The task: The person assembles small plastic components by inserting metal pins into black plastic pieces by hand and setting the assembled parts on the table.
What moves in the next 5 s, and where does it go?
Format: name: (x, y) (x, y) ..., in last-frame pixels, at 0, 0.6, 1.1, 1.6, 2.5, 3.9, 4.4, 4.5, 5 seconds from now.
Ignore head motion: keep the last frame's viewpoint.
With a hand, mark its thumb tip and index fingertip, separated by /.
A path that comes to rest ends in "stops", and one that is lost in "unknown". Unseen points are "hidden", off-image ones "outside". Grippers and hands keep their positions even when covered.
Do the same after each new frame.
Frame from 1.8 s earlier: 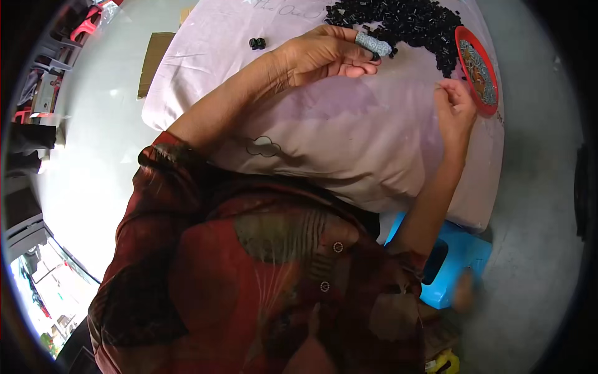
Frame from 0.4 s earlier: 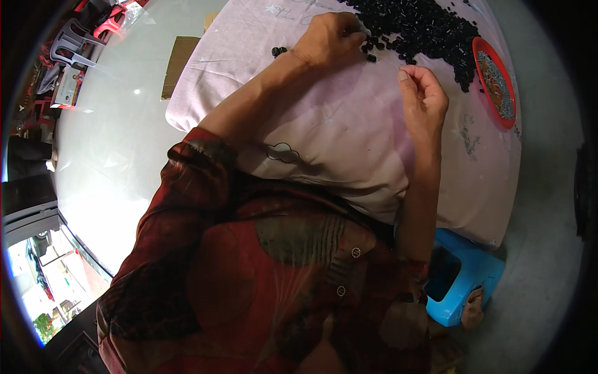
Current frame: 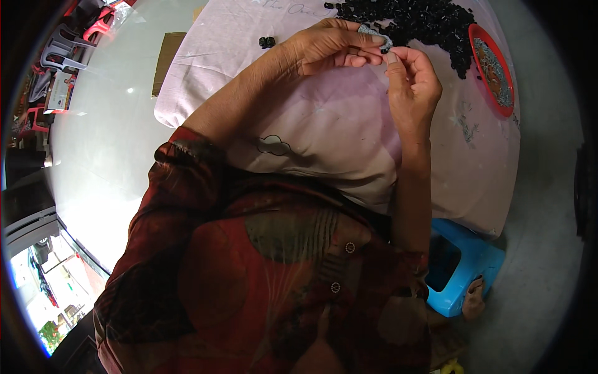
small black plastic piece: (385, 50) (378, 47) (382, 54) (394, 61) (403, 57) hidden (347, 93) (336, 82) (285, 36)
left hand: (377, 46)/(381, 47) (369, 43)/(376, 47) (373, 49)/(378, 50) (368, 41)/(366, 41) (381, 49)/(383, 50) (364, 77)/(360, 87) (349, 89)/(336, 100) (345, 91)/(332, 103) (280, 40)/(276, 37)
right hand: (391, 55)/(393, 50) (390, 59)/(391, 55) (388, 60)/(391, 55) (400, 70)/(399, 57) (404, 60)/(405, 53) (358, 83)/(363, 71) (341, 95)/(350, 91) (339, 96)/(348, 92) (443, 87)/(452, 85)

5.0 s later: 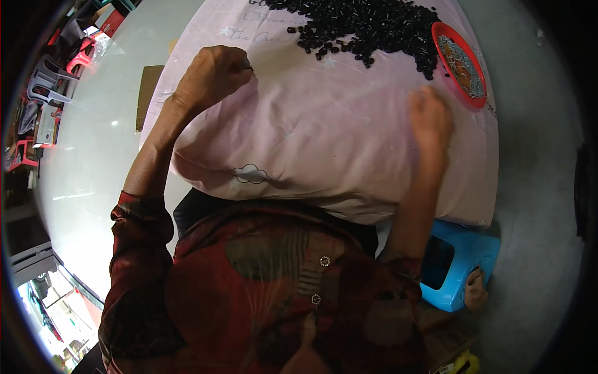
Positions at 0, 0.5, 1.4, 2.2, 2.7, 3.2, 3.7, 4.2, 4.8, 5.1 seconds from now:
small black plastic piece: (251, 69) (248, 75) (242, 85) stops
small black plastic piece: hidden hidden (354, 72) (356, 85) (355, 89) (352, 92) (371, 88) (384, 80) (378, 81) (368, 83)
small black plastic piece: hidden hidden hidden hidden hidden hidden (336, 51) (343, 54) (351, 79) (354, 93)
left hand: (248, 72)/(244, 69) (312, 58)/(308, 51) (347, 67)/(348, 73) (346, 80)/(355, 74) (349, 89)/(358, 79) (347, 93)/(351, 86) (336, 51)/(336, 45) (341, 53)/(339, 60) (342, 75)/(352, 77) (348, 87)/(358, 84)
right hand: (410, 93)/(420, 89) (437, 106)/(440, 102) (386, 89)/(384, 78) (365, 90)/(370, 76) (363, 93)/(368, 81) (360, 94)/(362, 86) (369, 96)/(371, 86) (382, 85)/(382, 82) (383, 82)/(380, 73) (372, 87)/(371, 78)

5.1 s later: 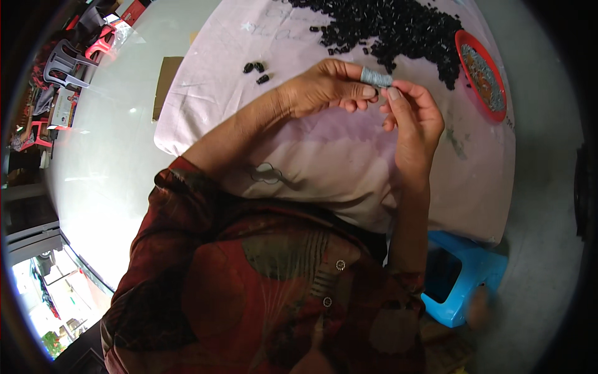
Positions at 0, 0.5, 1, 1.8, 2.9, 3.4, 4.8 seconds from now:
small black plastic piece: (390, 87) (376, 85) (375, 86) (368, 95) (343, 112) (284, 70) hidden
small black plastic piece: (375, 95) (367, 69) (374, 77) (373, 90) hidden hidden hidden
left hand: (370, 89)/(380, 87) (361, 61)/(367, 68) (370, 68)/(374, 73) (368, 81)/(368, 94) (343, 107)/(335, 118) (279, 66)/(277, 60) (324, 52)/(318, 47)
right hand: (393, 91)/(393, 82) (381, 90)/(384, 83) (379, 88)/(383, 81) (370, 97)/(376, 78) (335, 115)/(347, 109) (458, 113)/(461, 111) (423, 105)/(422, 97)

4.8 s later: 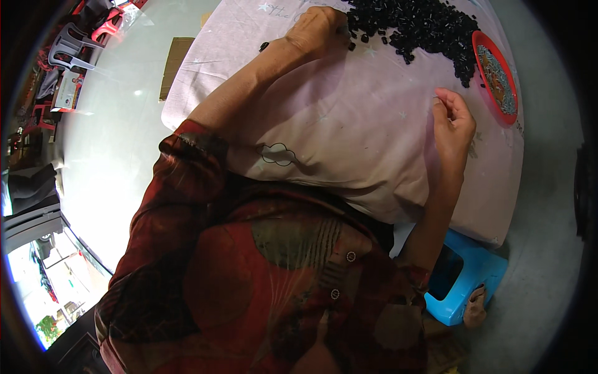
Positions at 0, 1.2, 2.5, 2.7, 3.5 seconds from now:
small black plastic piece: hidden (391, 86) (415, 87) (421, 87) (408, 86)
small black plastic piece: hidden hidden (384, 54) (393, 68) (401, 85)
thin metal pin: (435, 95) (397, 87) hidden hidden hidden
left hand: (344, 37)/(339, 33) (381, 85)/(390, 72) (379, 55)/(378, 51) (390, 73)/(394, 68) (399, 91)/(404, 79)
right hand: (439, 100)/(439, 91) (399, 92)/(403, 82) (413, 92)/(411, 82) (418, 89)/(419, 80) (414, 88)/(414, 80)

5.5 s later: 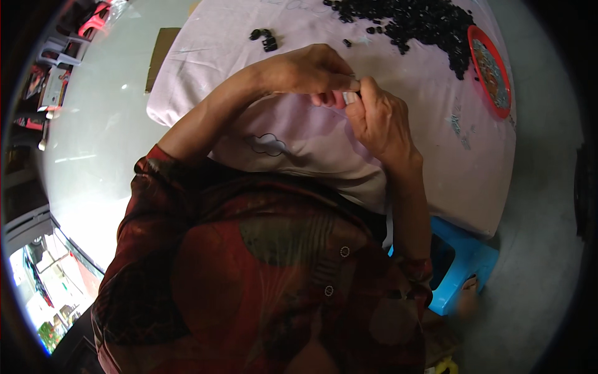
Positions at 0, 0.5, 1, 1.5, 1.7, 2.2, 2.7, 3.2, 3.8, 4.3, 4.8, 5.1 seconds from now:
small black plastic piece: (356, 93) (280, 48) stops
small black plastic piece: (347, 43) (347, 43) (366, 50) (386, 59) (390, 62) (394, 68) (390, 78) (416, 77) (408, 72) (406, 73) (404, 71) (400, 69)
small black plastic piece: hidden hidden hidden hidden hidden hidden hidden hidden (390, 70) (386, 57) (387, 58) (393, 64)
left hand: (364, 87)/(351, 98) (285, 37)/(288, 34) (350, 43)/(350, 37) (380, 52)/(383, 59) (383, 55)/(388, 62) (388, 59)/(391, 65) (389, 67)/(383, 72) (368, 34)/(365, 30) (384, 67)/(391, 66) (384, 61)/(390, 66) (380, 54)/(389, 56) (383, 61)/(392, 61)
right hand: (355, 94)/(364, 93) (456, 99)/(462, 104) (464, 102)/(466, 105) (443, 79)/(441, 75) (406, 76)/(405, 66) (399, 76)/(404, 64) (395, 83)/(396, 65) (417, 80)/(416, 73) (410, 77)/(412, 68) (406, 76)/(409, 71) (407, 73)/(410, 69) (401, 73)/(404, 68)

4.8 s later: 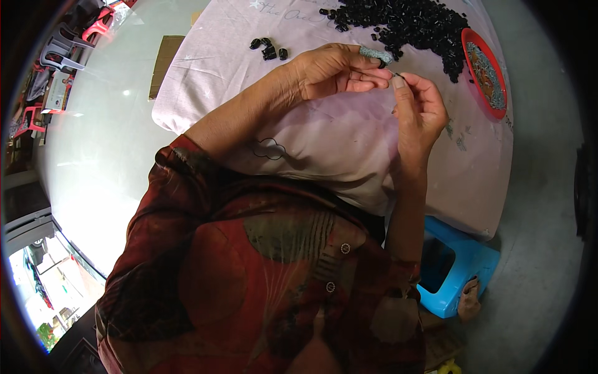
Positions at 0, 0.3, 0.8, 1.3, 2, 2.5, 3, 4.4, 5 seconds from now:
small black plastic piece: (397, 76) (393, 75) (393, 75) (383, 85) (350, 95) (331, 97) (298, 51) hidden hidden
small black plastic piece: (382, 65) (387, 70) (389, 69) (383, 80) hidden hidden hidden hidden hidden
left hand: (375, 61)/(384, 62) (378, 67)/(387, 67) (380, 70)/(387, 69) (379, 79)/(375, 85) (345, 90)/(334, 95) (328, 91)/(317, 96) (290, 57)/(284, 59) (353, 38)/(354, 36) (361, 47)/(369, 40)
right hand: (400, 78)/(403, 74) (395, 78)/(398, 73) (394, 81)/(395, 76) (377, 92)/(385, 66) (343, 96)/(357, 95) (323, 99)/(339, 97) (372, 70)/(382, 57) (437, 87)/(440, 82) (398, 70)/(395, 63)

